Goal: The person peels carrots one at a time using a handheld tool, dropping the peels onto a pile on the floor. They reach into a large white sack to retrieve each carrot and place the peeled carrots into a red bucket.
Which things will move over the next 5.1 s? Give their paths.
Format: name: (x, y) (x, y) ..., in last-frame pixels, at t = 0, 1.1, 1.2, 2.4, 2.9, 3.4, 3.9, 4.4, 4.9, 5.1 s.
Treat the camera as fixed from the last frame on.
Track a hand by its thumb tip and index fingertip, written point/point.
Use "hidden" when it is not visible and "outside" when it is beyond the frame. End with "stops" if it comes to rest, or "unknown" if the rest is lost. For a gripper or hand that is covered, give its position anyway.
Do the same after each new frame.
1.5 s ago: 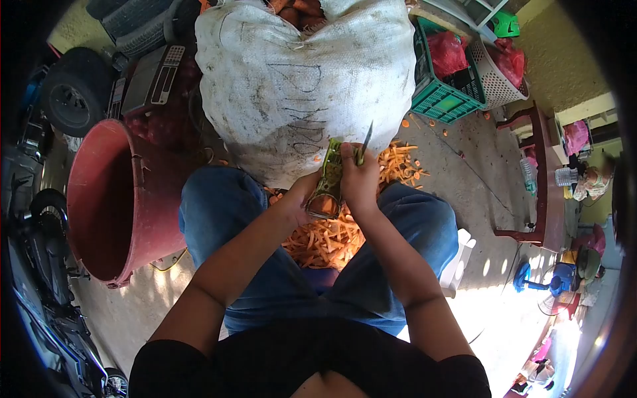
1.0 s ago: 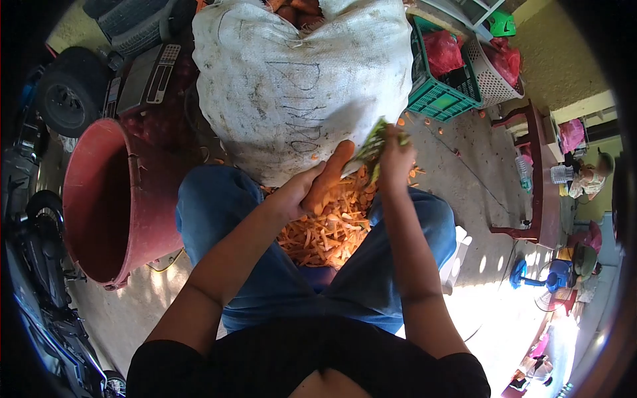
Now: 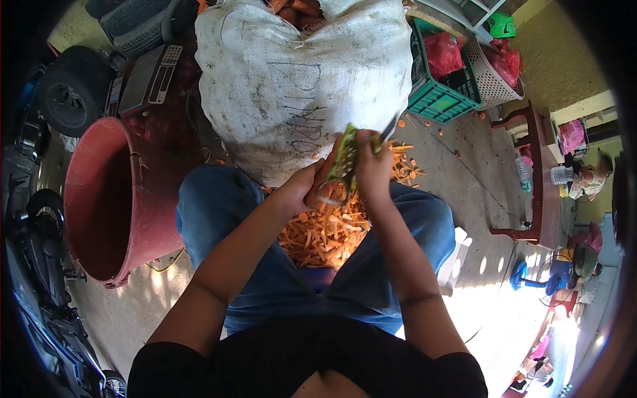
orange carrot: (323, 179) (331, 181) (329, 187) (331, 176) (345, 204) (332, 188) (328, 181) (327, 179) (335, 184) (333, 180)
green peeler: (342, 164) (328, 172) (331, 169) (370, 149) (426, 140) (344, 158) (344, 163) (340, 170) (391, 137) (327, 175)
small knife: (384, 136) (357, 152) (362, 149) (408, 139) (456, 143) (377, 143) (387, 138) (380, 142) (432, 133) (363, 149)
left hand: (322, 158)/(337, 168) (322, 158)/(338, 169) (324, 165)/(338, 176) (328, 164)/(342, 179) (337, 182)/(347, 196) (329, 167)/(345, 179) (330, 159)/(341, 171) (325, 158)/(342, 170) (334, 166)/(347, 186) (323, 158)/(338, 171)
right hand: (362, 132)/(356, 139) (349, 142)/(350, 143) (351, 143)/(353, 144) (394, 129)/(390, 129) (450, 127)/(443, 133) (365, 134)/(365, 139) (364, 133)/(358, 139) (357, 137)/(356, 142) (419, 124)/(409, 130) (348, 143)/(348, 146)

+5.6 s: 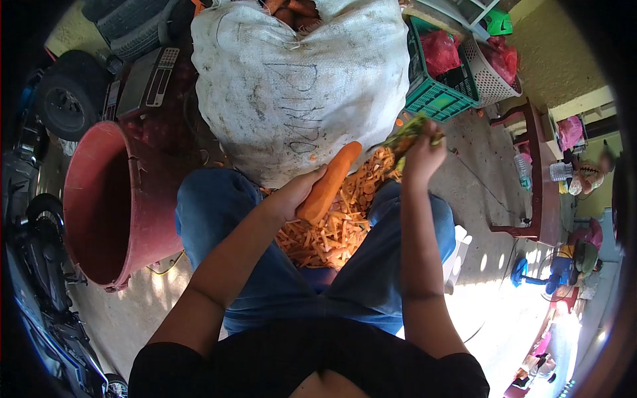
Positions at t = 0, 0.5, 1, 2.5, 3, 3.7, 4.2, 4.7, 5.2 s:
orange carrot: (329, 184) (328, 194) (327, 201) hidden hidden (360, 156) (337, 164) stops
green peeler: (402, 137) (375, 139) (434, 139) (392, 141) (393, 148) (386, 168) (362, 179) stops
small knife: (439, 137) (407, 132) (468, 149) (417, 122) (424, 128) (407, 152) (350, 152) stops
left hand: (322, 167)/(338, 184) (329, 174)/(343, 190) (253, 145)/(260, 155) (276, 206)/(265, 204) (302, 200)/(294, 193) (330, 182)/(357, 131) (322, 185)/(330, 141) (321, 184)/(333, 148) (321, 187)/(335, 145)
right hand: (432, 122)/(423, 126) (397, 120)/(391, 124) (457, 133)/(446, 130) (404, 120)/(398, 122) (408, 125)/(402, 127) (399, 147)/(398, 145) (360, 153)/(369, 154) (358, 151)/(370, 153) (360, 148)/(370, 154)

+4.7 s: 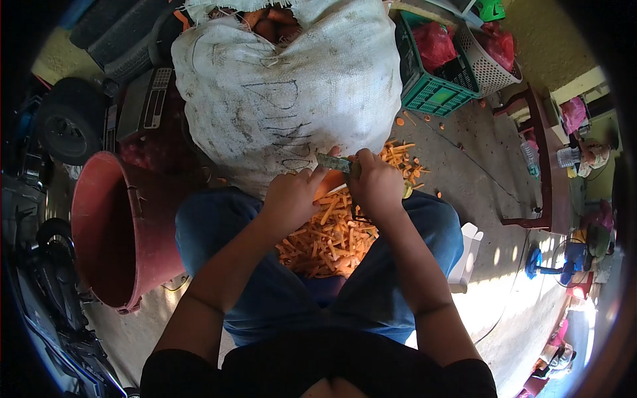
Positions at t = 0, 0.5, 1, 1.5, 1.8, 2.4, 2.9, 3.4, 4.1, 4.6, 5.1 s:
orange carrot: (330, 181) (332, 182) (331, 183) (332, 187) (333, 189) (331, 156) (339, 157) (344, 197) (308, 161) (318, 157) (325, 162)
green peeler: (355, 197) (356, 196) (355, 196) (365, 187) (371, 182) (382, 172) (368, 183) (354, 166) (340, 193) stops
small knife: (340, 164) (341, 164) (340, 164) (339, 165) (339, 165) (396, 142) (375, 149) (365, 152) (354, 146) (349, 154) (342, 166)
left hand: (316, 201)/(324, 164) (317, 204)/(327, 161) (317, 204)/(326, 159) (319, 209)/(327, 169) (317, 209)/(327, 170) (318, 183)/(313, 159) (327, 184)/(323, 157) (334, 219)/(334, 195) (286, 148)/(279, 125) (315, 179)/(318, 156) (317, 178)/(315, 157)
right hand: (351, 165)/(363, 165) (353, 162)/(364, 167) (352, 160)/(361, 165) (351, 160)/(362, 165) (351, 161)/(362, 165) (390, 142)/(392, 145) (370, 154)/(374, 155) (356, 155)/(360, 160) (338, 159)/(324, 159) (336, 164)/(340, 167) (343, 168)/(354, 165)

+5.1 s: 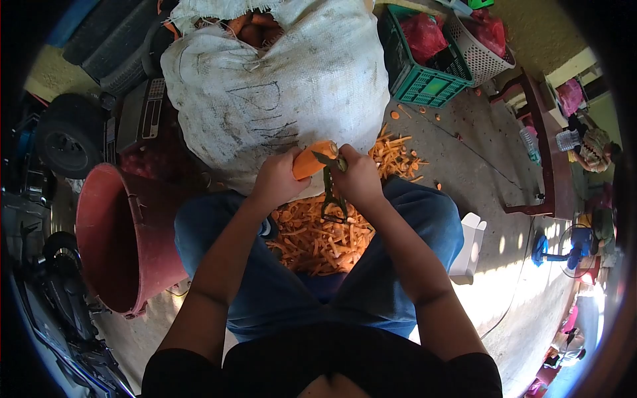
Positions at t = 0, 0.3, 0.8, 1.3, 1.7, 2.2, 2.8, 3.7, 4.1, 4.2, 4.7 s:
orange carrot: (313, 159) (311, 159) (296, 177) (116, 214) hidden hidden hidden hidden hidden hidden hidden
green peeler: (331, 191) (330, 187) (335, 190) (346, 200) (352, 199) (346, 192) (340, 178) (370, 170) (428, 60) (398, 32) (354, 29)
small knife: (330, 161) (331, 159) (337, 160) (345, 169) (346, 168) (333, 163) (328, 151) (382, 140) (416, 23) (387, 1) outside
large white sack: (277, 94) (277, 94) (277, 94) (277, 94) (277, 94) (286, 86) (283, 86) (278, 83) stops
left hand: (307, 176)/(303, 154) (302, 172)/(297, 155) (304, 197)/(298, 173) (123, 225)/(112, 228) (135, 196)/(124, 189) (241, 40)/(238, 37) (237, 37)/(217, 40) (292, 17)/(273, 20) (328, 34)/(321, 27) (329, 37)/(322, 30) (321, 45)/(321, 33)
right hand: (331, 163)/(342, 160) (332, 160)/(343, 158) (335, 166)/(343, 164) (346, 178)/(353, 173) (352, 174)/(358, 172) (347, 173)/(350, 164) (337, 158)/(341, 151) (371, 140)/(373, 141) (422, 31)/(428, 33) (393, 7)/(401, 7) (342, 13)/(324, 9)

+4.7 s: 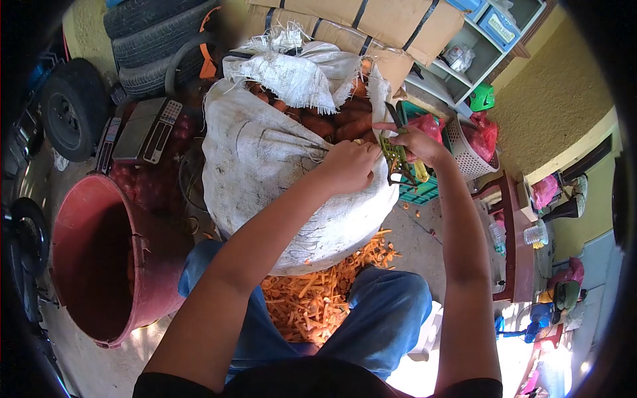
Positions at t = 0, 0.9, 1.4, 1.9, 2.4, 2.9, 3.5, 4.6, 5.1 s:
thick orange carrot: hidden hidden hidden (356, 97) (339, 233) (330, 289) (344, 308) (329, 293) (338, 303)
green peeler: (396, 159) (408, 212) (393, 226) (400, 224) (406, 239) (355, 280) (404, 268) (342, 287) (400, 262)
small knife: (396, 118) (434, 191) (413, 215) (420, 214) (434, 219) (385, 263) (433, 267) (379, 275) (435, 261)
left hand: (368, 168)/(371, 157) (371, 158)/(378, 156) (354, 102)/(361, 83) (358, 102)/(342, 93) (339, 213)/(364, 223) (330, 274)/(341, 282) (342, 293)/(349, 304) (329, 270)/(343, 276) (339, 288)/(348, 300)
right hand: (392, 142)/(377, 129) (422, 193)/(415, 190) (410, 211)/(406, 210) (416, 211)/(413, 209) (418, 218)/(412, 218) (372, 263)/(361, 264) (423, 259)/(414, 261) (366, 269)/(361, 268) (421, 255)/(414, 255)

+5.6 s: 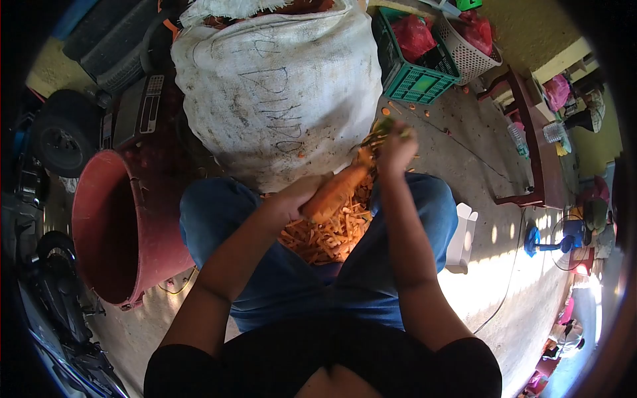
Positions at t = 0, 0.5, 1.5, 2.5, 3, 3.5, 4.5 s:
thick orange carrot: (334, 194) (326, 181) (333, 191) (327, 182) (334, 199) (327, 186) (337, 190)
green peeler: (374, 138) (328, 166) (386, 134) (365, 147) (398, 135) (342, 149) (391, 135)
small knife: (406, 132) (358, 142) (417, 131) (403, 131) (434, 127) (376, 139) (421, 125)
left hand: (329, 170)/(341, 184) (320, 157)/(337, 161) (327, 167)/(342, 182) (325, 157)/(339, 171) (335, 174)/(347, 188) (320, 160)/(336, 168) (331, 169)/(345, 181)
right hand: (397, 122)/(393, 127) (347, 134)/(346, 136) (409, 120)/(405, 124) (389, 122)/(383, 126) (419, 119)/(415, 124) (365, 126)/(365, 128) (414, 117)/(411, 123)

